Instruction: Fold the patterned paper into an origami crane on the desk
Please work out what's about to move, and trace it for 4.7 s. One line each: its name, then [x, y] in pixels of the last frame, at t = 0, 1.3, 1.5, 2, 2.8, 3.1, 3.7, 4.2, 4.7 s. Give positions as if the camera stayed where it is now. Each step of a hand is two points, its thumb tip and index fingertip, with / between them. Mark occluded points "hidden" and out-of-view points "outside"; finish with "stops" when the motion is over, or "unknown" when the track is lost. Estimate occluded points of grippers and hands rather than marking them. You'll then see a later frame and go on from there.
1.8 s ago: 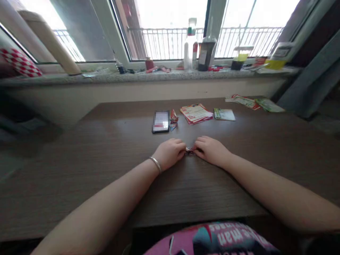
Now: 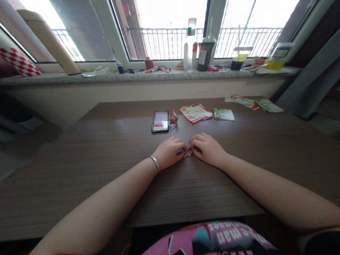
left hand: [186, 153]/[186, 152] [186, 154]/[188, 153] [184, 154]/[188, 153] [184, 158]/[192, 153] [186, 161]/[191, 156] [185, 158]/[191, 155] stops
right hand: [193, 149]/[192, 150] [192, 155]/[194, 155] [194, 154]/[194, 154] [195, 148]/[194, 148] [196, 149]/[193, 149] [195, 149]/[192, 149] [194, 154]/[190, 152] stops

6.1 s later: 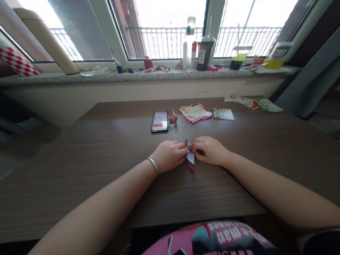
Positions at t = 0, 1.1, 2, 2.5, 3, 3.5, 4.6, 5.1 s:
left hand: [187, 157]/[187, 154] [185, 154]/[186, 152] [185, 150]/[184, 140] [187, 150]/[186, 144] [185, 147]/[183, 148] [186, 147]/[181, 146] [189, 151]/[185, 149] [188, 151]/[188, 149]
right hand: [196, 153]/[193, 154] [193, 154]/[193, 153] [189, 148]/[192, 150] [189, 148]/[192, 149] [189, 147]/[194, 149] [189, 147]/[195, 149] [192, 147]/[193, 145] [192, 148]/[191, 146]

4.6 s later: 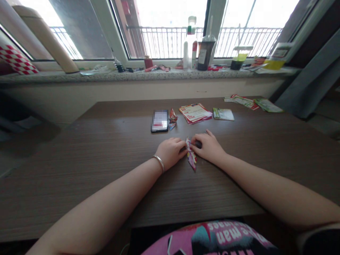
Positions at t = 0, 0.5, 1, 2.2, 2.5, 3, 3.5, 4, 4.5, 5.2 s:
right hand: [192, 147]/[192, 145] [192, 148]/[191, 146] [191, 148]/[192, 145] [191, 152]/[192, 149] [191, 152]/[192, 152] [191, 153]/[190, 152] [191, 152]/[192, 152] [192, 155]/[193, 153] [195, 152]/[192, 155] [193, 154]/[191, 152]

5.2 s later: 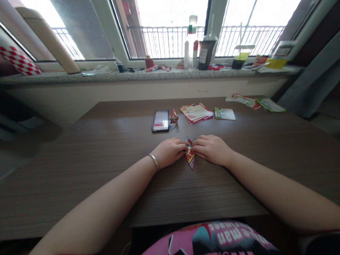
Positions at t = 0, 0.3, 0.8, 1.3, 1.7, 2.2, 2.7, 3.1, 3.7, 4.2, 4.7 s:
patterned origami paper: [190, 153] [190, 154] [190, 151] [190, 149] [190, 146] stops
right hand: [194, 153]/[193, 152] [195, 154]/[192, 153] [195, 152]/[193, 154] [195, 151]/[194, 153] [195, 151]/[194, 152] [194, 150]/[194, 151] [193, 149]/[196, 151] [192, 149]/[195, 151] [192, 145]/[196, 147] [192, 146]/[196, 147] [194, 145]/[198, 146]

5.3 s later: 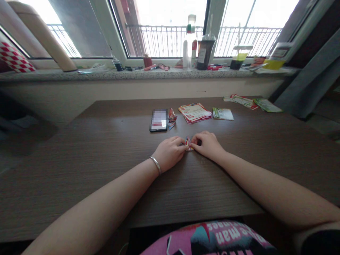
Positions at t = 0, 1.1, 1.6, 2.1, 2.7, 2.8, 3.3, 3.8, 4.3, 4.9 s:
left hand: [185, 151]/[190, 149] [182, 156]/[193, 149] [181, 155]/[193, 149] [183, 154]/[188, 150] [183, 151]/[181, 151] [183, 150]/[180, 151] [183, 150]/[182, 148] [183, 150]/[183, 148] [182, 150]/[184, 148] [186, 151]/[183, 152]
right hand: [191, 145]/[194, 145] [192, 146]/[192, 142] [192, 147]/[192, 141] [192, 148]/[190, 146] [192, 153]/[192, 152] [191, 152]/[192, 152] [191, 148]/[191, 149] [190, 152]/[189, 146] [191, 152]/[191, 149] [192, 152]/[193, 152]

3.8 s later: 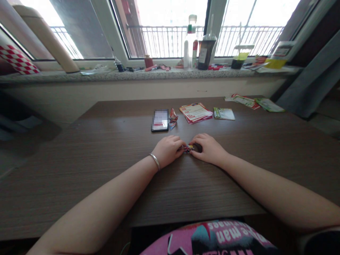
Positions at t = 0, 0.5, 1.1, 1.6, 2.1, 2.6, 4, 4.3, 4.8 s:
left hand: [184, 149]/[184, 148] [183, 149]/[185, 147] [187, 151]/[184, 151] [187, 151]/[183, 153] [184, 149]/[187, 147] [188, 155]/[184, 153] [186, 150]/[185, 152] [185, 153]/[184, 154] [186, 154]/[185, 154]

